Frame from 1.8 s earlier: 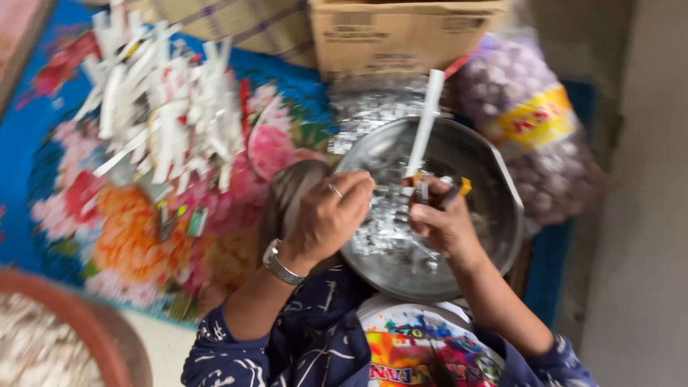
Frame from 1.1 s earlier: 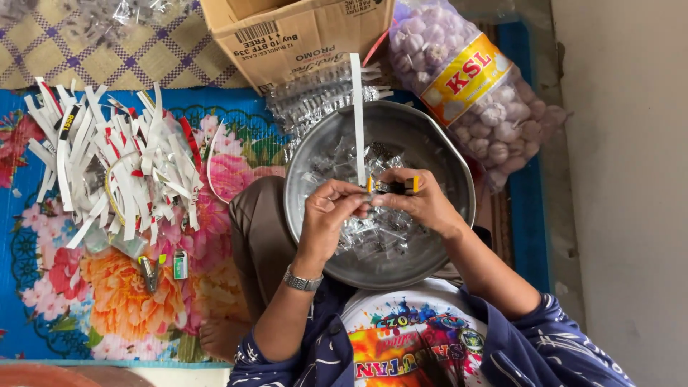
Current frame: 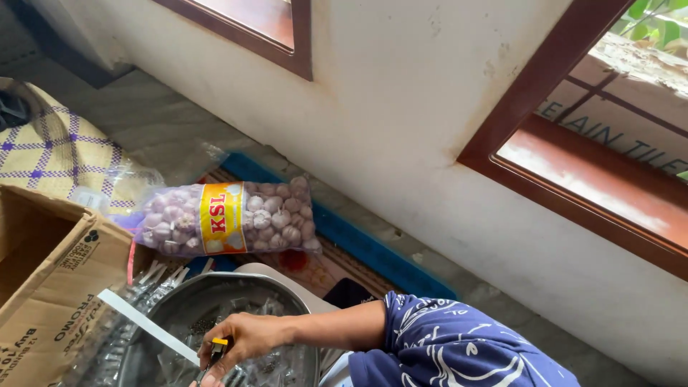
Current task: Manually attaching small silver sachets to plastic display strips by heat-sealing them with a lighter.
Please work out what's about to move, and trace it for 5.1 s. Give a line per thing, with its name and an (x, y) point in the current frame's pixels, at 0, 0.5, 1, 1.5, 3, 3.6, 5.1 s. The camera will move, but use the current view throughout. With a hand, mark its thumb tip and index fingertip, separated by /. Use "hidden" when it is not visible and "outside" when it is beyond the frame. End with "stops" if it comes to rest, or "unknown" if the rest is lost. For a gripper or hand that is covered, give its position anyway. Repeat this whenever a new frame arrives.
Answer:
small yellow stapler: (212, 359) (219, 359) (208, 377) (226, 351) (237, 347) (237, 349) (229, 370)
right hand: (215, 377)/(208, 367) (223, 370)/(213, 366) (218, 372)/(206, 365) (232, 346)/(226, 341) (240, 341)/(243, 337) (238, 349)/(242, 344) (242, 382)/(219, 354)

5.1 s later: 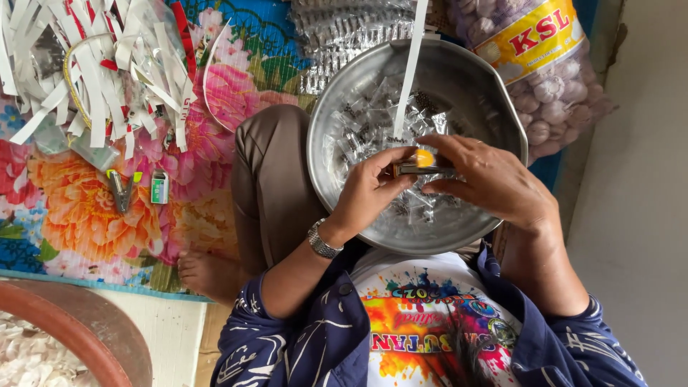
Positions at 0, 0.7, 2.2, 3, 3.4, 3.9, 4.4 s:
small yellow stapler: (420, 164) (422, 166) (433, 175) (483, 126) (470, 132) (450, 135) (452, 134)
long white display strip with sachets: (407, 86) (407, 86) (407, 86) (410, 55) (403, 79) (394, 71) (391, 79)
left hand: (415, 182)/(415, 150) (409, 175)/(410, 149) (450, 196)/(441, 144) (426, 52)/(399, 33) (402, 101)/(393, 91) (406, 117)/(410, 87) (405, 137)/(403, 132)
right hand: (427, 190)/(426, 142) (422, 168)/(429, 157) (428, 192)/(419, 166) (457, 134)/(461, 135) (442, 144)/(446, 138) (433, 150)/(438, 119) (428, 144)/(429, 135)

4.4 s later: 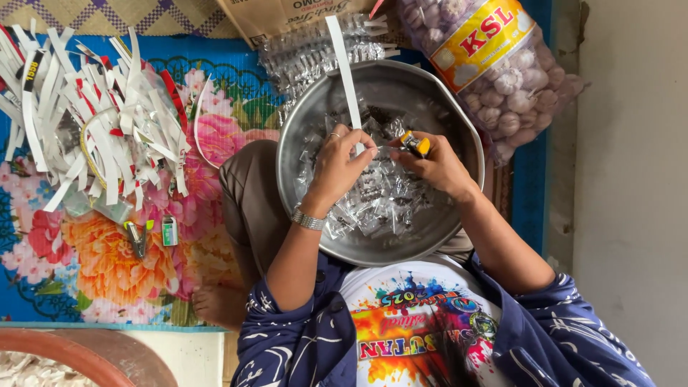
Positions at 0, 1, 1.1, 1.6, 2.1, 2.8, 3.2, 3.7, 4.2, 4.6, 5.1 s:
small yellow stapler: (414, 145) (413, 153) (412, 153) (409, 151) (417, 142) (424, 155) (430, 168) (430, 184) (448, 172) (451, 123) (421, 156)
long white display strip with sachets: (351, 103) (350, 120) (350, 120) (350, 120) (350, 120) (350, 120) (350, 120) (350, 120) (350, 120) (350, 120) (344, 135)
large metal bowl: (380, 162) (380, 162) (380, 162) (380, 162) (380, 162) (382, 185) (372, 181) stops
small clear silvery sachet: hidden hidden hidden hidden hidden (372, 188) (359, 204) (345, 219) (347, 207) (383, 150) (369, 178)
right hand: (393, 158)/(394, 149) (391, 165)/(394, 167) (389, 165)/(391, 169) (384, 161)/(387, 164) (394, 154)/(393, 151) (388, 176)/(392, 175) (372, 188)/(377, 183) (367, 200)/(373, 191) (365, 184)/(376, 186) (402, 141)/(407, 140) (382, 175)/(390, 171)

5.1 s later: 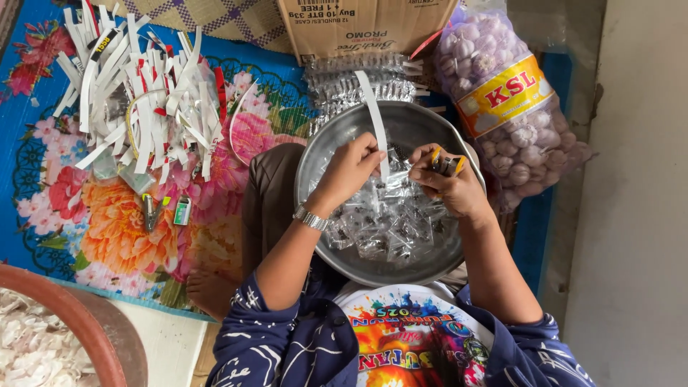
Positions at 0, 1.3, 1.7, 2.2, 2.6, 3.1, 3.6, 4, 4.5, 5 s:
small yellow stapler: (447, 163) (442, 159) (452, 147) (466, 140) (458, 140) (453, 138) (426, 149) (425, 162) (440, 165) (430, 176)
long white display strip with sachets: (382, 140) (391, 118) (398, 107) (418, 100) (417, 102) (414, 111) (392, 115) (402, 105) (427, 107) (467, 105)
small clear silvery sachet: (399, 175) (393, 176) (397, 173) (397, 160) (394, 159) (395, 162) (385, 161) (392, 167) (397, 177) (405, 181)
left hand: (383, 156)/(382, 158) (390, 162)/(373, 104) (398, 158)/(380, 86) (408, 168)/(399, 152) (402, 169)/(395, 158) (405, 170)/(398, 165) (391, 164)/(387, 162) (395, 169)/(389, 167) (404, 180)/(400, 177) (401, 179)/(401, 178)
right hand: (410, 174)/(418, 172) (402, 169)/(411, 173) (403, 159)/(413, 163) (412, 145)/(422, 151) (413, 153)/(423, 160) (413, 147)/(427, 159) (435, 161)/(420, 150) (417, 186)/(412, 152) (438, 183)/(430, 152) (425, 205)/(417, 166)

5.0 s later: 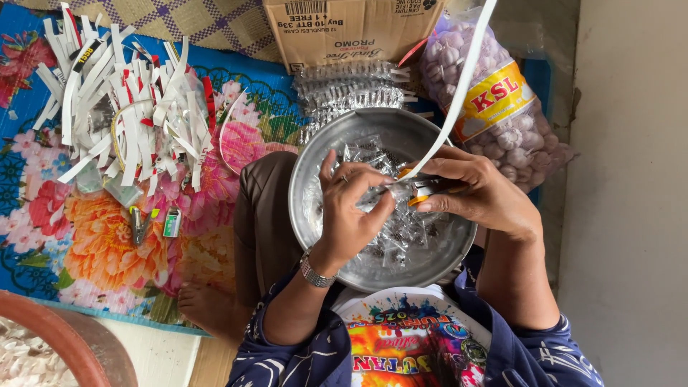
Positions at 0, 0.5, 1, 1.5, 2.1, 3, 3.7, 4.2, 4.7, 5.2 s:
small yellow stapler: (421, 185) (429, 170) (423, 186) (417, 184) (414, 184) (409, 183) (398, 186) (410, 194) (394, 179) (400, 163)
long white display strip with sachets: (454, 113) (397, 140) (449, 111) (430, 117) (417, 117) (404, 143) (393, 149) (400, 141) (373, 126) (352, 135)
left hand: (393, 189)/(392, 188) (394, 184)/(389, 182) (396, 187)/(393, 186) (396, 191)/(392, 191) (401, 192)/(395, 191) (391, 174)/(390, 173) (390, 189)/(388, 175) (400, 202)/(394, 188) (373, 168)/(374, 171) (352, 168)/(355, 151)
right hand: (418, 213)/(408, 175) (425, 191)/(421, 156) (418, 209)/(410, 170) (413, 207)/(408, 176) (408, 202)/(409, 180) (408, 189)/(408, 181) (397, 193)/(396, 184) (404, 207)/(403, 194) (392, 194)/(391, 187) (394, 178)/(400, 163)

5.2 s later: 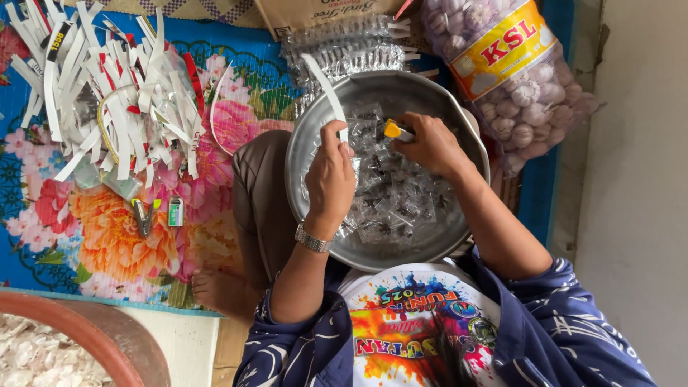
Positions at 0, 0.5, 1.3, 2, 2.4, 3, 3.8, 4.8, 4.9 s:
small yellow stapler: (398, 131) (408, 109) (418, 121) (386, 140) (384, 141) (396, 137) stops
long white display strip with sachets: (337, 108) (340, 107) (348, 112) (340, 116) (343, 113) (366, 107) (367, 119) (373, 121) (375, 120)
small clear silvery sachet: hidden hidden (381, 147) (362, 153) (362, 153) (374, 160) stops
left hand: (341, 144)/(342, 125) (352, 153)/(362, 142) (368, 152)/(372, 144) (348, 146)/(365, 129) (350, 148)/(367, 129) (368, 152)/(367, 146) (364, 151)/(367, 157) (363, 153)/(371, 160) (365, 153)/(372, 161)
right hand: (392, 148)/(399, 130) (392, 135)/(400, 132) (393, 144)/(399, 140) (365, 158)/(373, 159) (364, 158)/(379, 164) (375, 151)/(383, 153) (378, 153)/(390, 159) stops

